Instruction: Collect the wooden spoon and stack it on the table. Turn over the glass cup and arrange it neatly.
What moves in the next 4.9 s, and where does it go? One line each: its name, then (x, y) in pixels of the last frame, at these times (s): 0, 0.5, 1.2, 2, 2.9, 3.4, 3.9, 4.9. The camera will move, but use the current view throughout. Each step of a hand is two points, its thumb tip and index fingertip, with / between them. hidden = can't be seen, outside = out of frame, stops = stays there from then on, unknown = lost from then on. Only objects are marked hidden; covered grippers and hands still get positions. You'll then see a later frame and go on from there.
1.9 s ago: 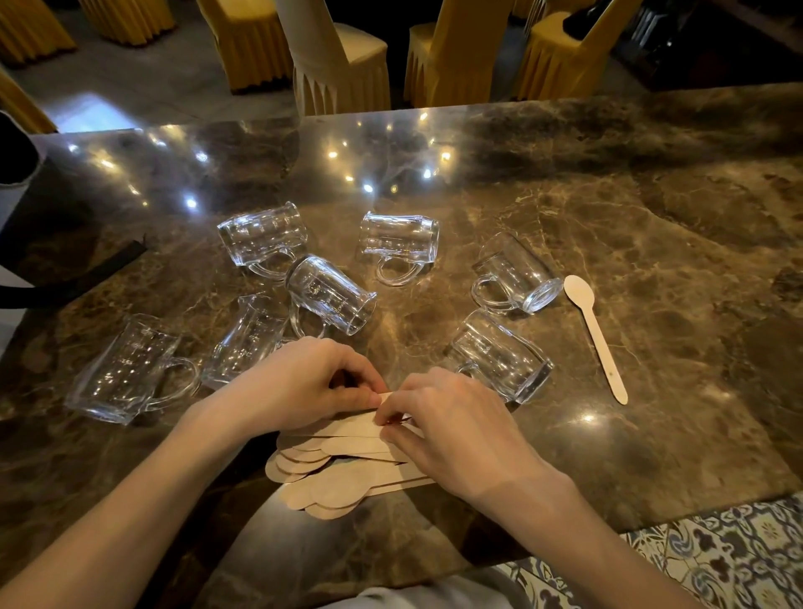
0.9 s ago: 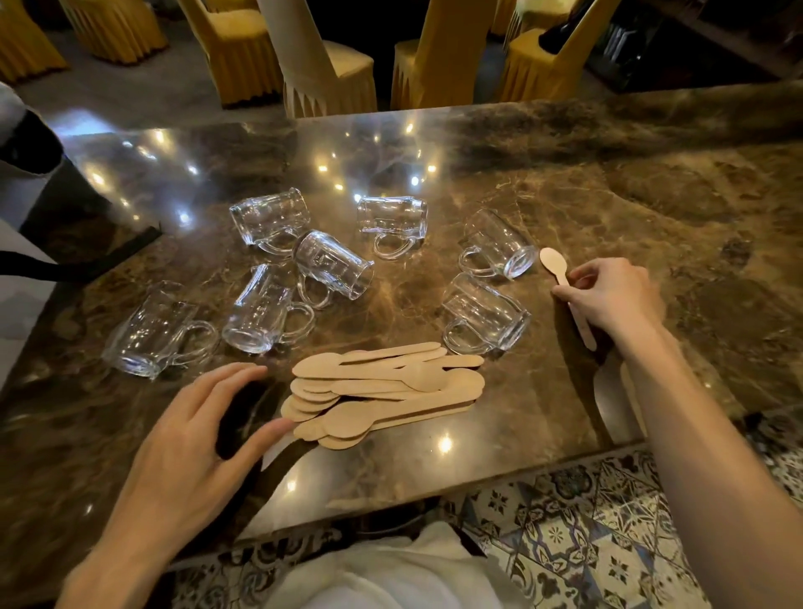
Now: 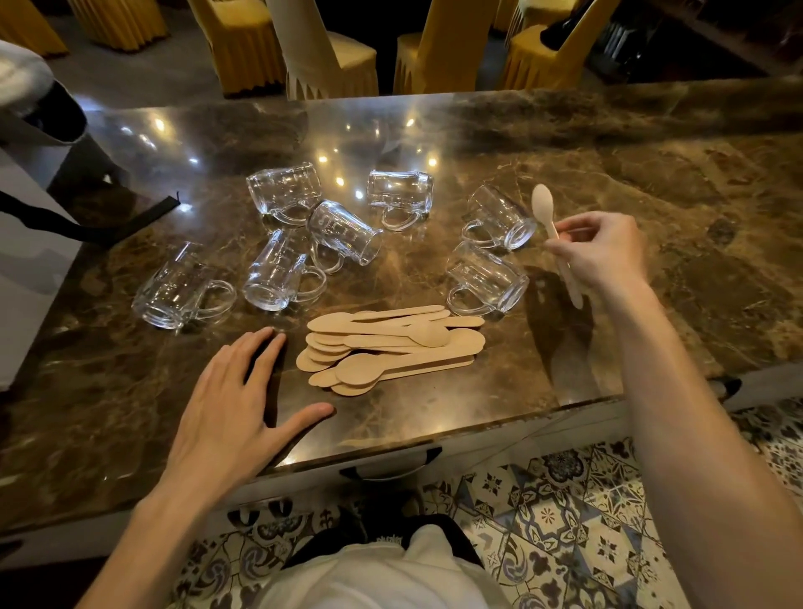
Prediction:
single wooden spoon: (557, 244) (416, 255) (380, 367) (377, 352) stops
clear glass mug: (275, 270) (275, 270) (275, 270) (275, 270) (281, 271) (280, 275) (284, 267) (301, 231)
clear glass mug: (344, 232) (344, 232) (344, 232) (344, 232) (346, 236) (335, 233) (354, 216) (356, 224)
left hand: (328, 404)/(280, 335) (327, 405)/(279, 332) (324, 404)/(278, 334) (297, 378)/(281, 326) (297, 298)/(256, 251) (288, 302)/(258, 246) (272, 286)/(286, 225) (310, 220)/(310, 182)
right hand: (541, 238)/(550, 227) (417, 272)/(413, 255) (372, 347)/(361, 340) (350, 264)/(355, 244) (306, 232)/(328, 203) (324, 233)/(330, 206) (331, 230)/(336, 178) (346, 239)/(344, 182)

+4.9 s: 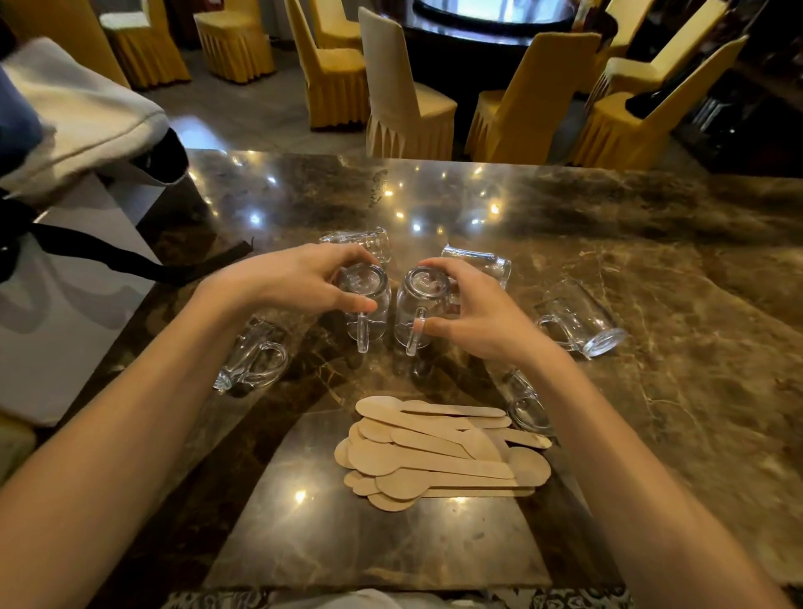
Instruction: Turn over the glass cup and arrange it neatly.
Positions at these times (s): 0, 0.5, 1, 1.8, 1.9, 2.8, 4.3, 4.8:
clear glass mug: (247, 355) (247, 355) (247, 355) (224, 344) (223, 343) (235, 320) (320, 298) (320, 301)
clear glass mug: (355, 242) (355, 242) (355, 242) (352, 251) (349, 250) (353, 223) (490, 300) (473, 312)
left hand: (378, 303)/(384, 258) (377, 303)/(381, 256) (380, 305)/(385, 253) (243, 350)/(228, 305) (243, 362)/(223, 311) (247, 334)/(220, 279) (333, 291)/(344, 240) (327, 295)/(337, 245)
right hand: (411, 325)/(418, 264) (408, 329)/(414, 264) (410, 333)/(412, 262) (342, 261)/(330, 219) (336, 267)/(323, 222) (340, 237)/(338, 185) (497, 324)/(493, 266) (478, 333)/(472, 278)

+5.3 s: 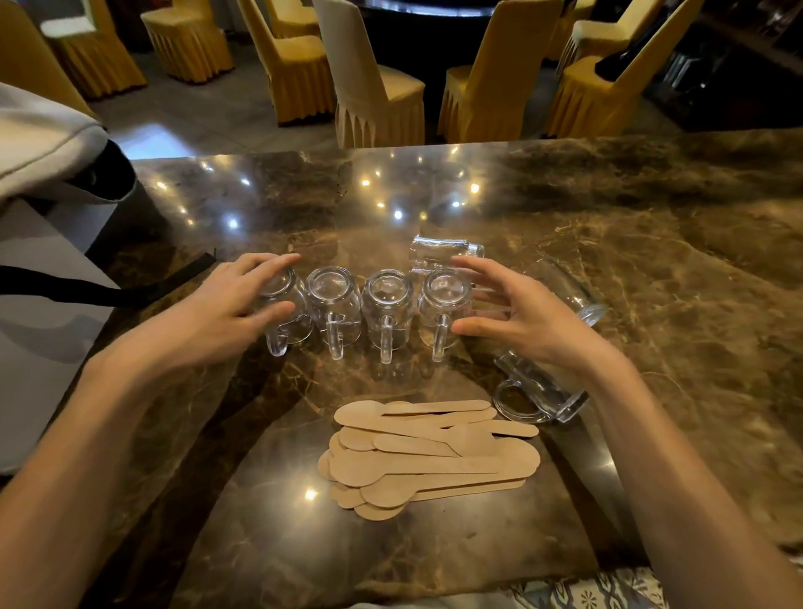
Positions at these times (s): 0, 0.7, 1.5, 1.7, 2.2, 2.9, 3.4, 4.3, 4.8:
clear glass mug: (447, 255) (447, 255) (457, 269) (456, 265) (474, 238) (496, 271) (491, 290) stops
clear glass mug: (567, 293) (567, 294) (565, 294) (562, 293) (589, 260) (564, 268) (550, 279) (542, 285) (545, 284)
left hand: (295, 302)/(305, 249) (477, 221)/(477, 194) (467, 285)/(477, 252) (469, 283)/(477, 246) (501, 247)/(504, 206) (526, 280)/(513, 229) (516, 302)/(511, 249) (512, 304)/(519, 254) (518, 299)/(524, 235)
right hand: (456, 328)/(446, 260) (558, 321)/(594, 284) (549, 321)/(586, 283) (551, 317)/(584, 278) (581, 267)/(608, 223) (558, 270)/(567, 211) (542, 279)/(548, 222) (532, 286)/(534, 230) (548, 302)/(563, 236)

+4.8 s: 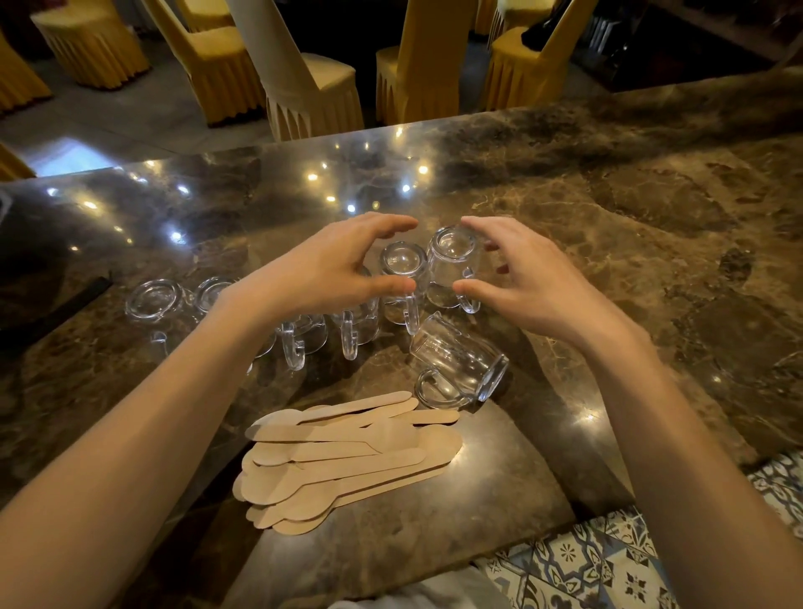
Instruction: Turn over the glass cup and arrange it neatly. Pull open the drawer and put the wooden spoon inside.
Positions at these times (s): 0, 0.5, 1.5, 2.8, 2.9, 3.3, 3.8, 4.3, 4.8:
clear glass mug: (459, 357) (463, 351) (524, 322) (510, 257) stops
left hand: (416, 284)/(419, 217) (435, 442)/(454, 405) (455, 574)/(486, 529) (458, 573)/(491, 533) (459, 573)/(489, 533) (454, 573)/(475, 542) (445, 543)/(470, 524) (438, 564)/(474, 517) (434, 542)/(470, 516)
right hand: (450, 282)/(459, 213) (447, 395)/(468, 330) (524, 358)/(550, 284) (488, 271)/(500, 213) (488, 271)/(500, 214) (488, 274)/(509, 206) (478, 346)/(476, 327) (430, 605)/outside (401, 573)/(374, 580)

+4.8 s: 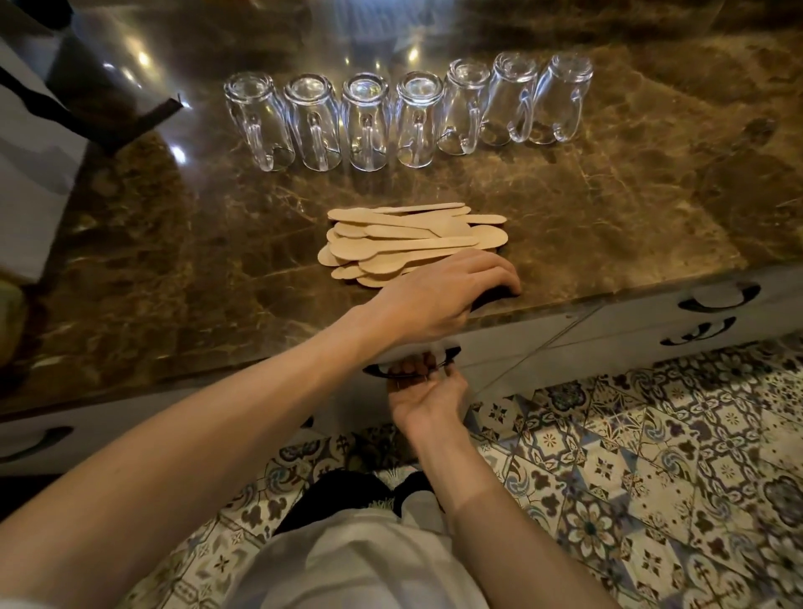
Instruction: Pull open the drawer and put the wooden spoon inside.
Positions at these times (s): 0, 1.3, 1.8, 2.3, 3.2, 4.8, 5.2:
stack of wooden spoons: (410, 240) (410, 240) (410, 240) (410, 240) (410, 240) (384, 251) (393, 247)
white drawer with dark handle: (412, 364) (432, 466) hidden hidden (429, 485) stops
right hand: (443, 356)/(425, 350) (477, 516)/(477, 526) unknown

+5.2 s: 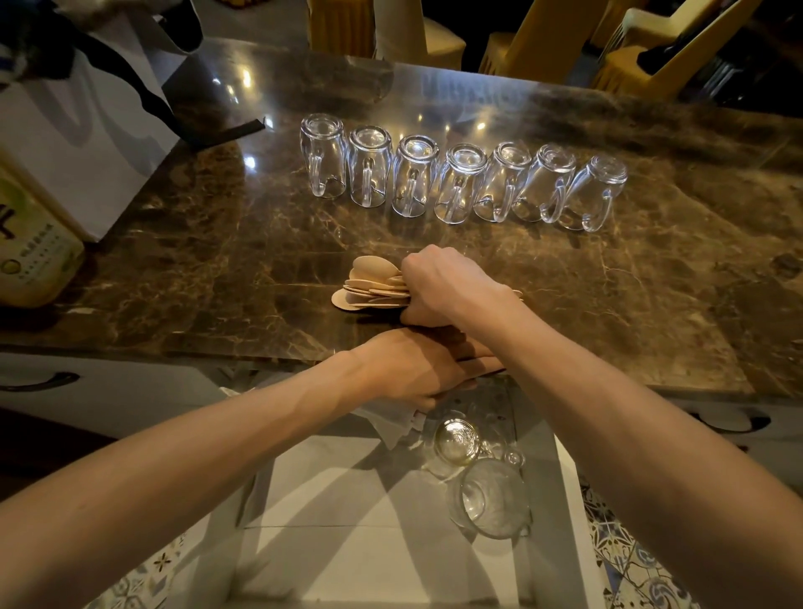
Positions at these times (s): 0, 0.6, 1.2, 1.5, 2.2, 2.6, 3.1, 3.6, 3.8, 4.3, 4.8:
stack of wooden spoons: (408, 288) (471, 197) (465, 232) (466, 231) (472, 237) (485, 241) (601, 250) (401, 538) (380, 568) (425, 580) (445, 574)
right hand: (404, 308)/(407, 289) (426, 192)/(432, 204) (423, 217)/(430, 215) (421, 216)/(437, 220) (430, 216)/(454, 221) (448, 216)/(469, 232) (514, 242)/(526, 263) (349, 571)/(358, 552) (357, 593)/(361, 566) (424, 596)/(424, 579) (464, 594)/(455, 579)

